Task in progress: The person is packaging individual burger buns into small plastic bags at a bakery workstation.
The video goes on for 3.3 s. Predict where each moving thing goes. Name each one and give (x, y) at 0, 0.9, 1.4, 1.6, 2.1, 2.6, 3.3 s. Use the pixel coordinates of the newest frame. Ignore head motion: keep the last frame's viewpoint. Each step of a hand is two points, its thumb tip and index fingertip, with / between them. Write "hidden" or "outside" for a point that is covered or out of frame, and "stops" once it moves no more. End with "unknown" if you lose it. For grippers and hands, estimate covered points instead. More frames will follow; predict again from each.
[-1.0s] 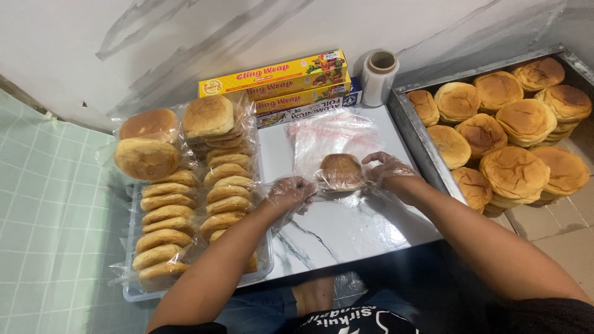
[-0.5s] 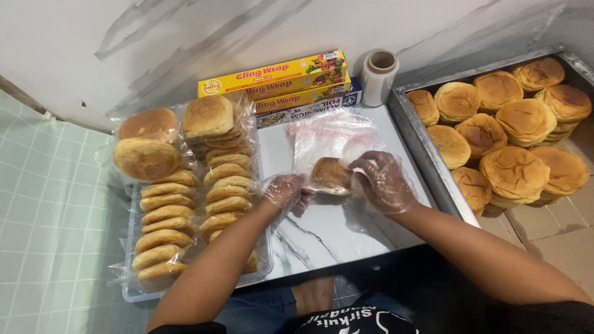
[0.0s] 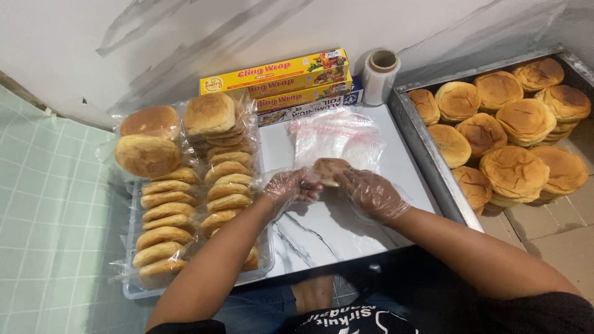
burger bun in clear plastic bag: (331, 173) (325, 188) (329, 198) (327, 199) (305, 181) (158, 173) (155, 171)
left hand: (305, 171)/(309, 176) (327, 198)/(326, 180) (329, 206)/(330, 192) (328, 210)/(328, 192) (304, 194)/(298, 164) (150, 190)/(160, 162) (138, 171)/(142, 143)
right hand: (350, 188)/(342, 176) (346, 177)/(347, 164) (359, 167)/(359, 153) (359, 170)/(357, 151) (375, 144)/(368, 141) (381, 148)/(374, 139) (374, 151)/(368, 144)

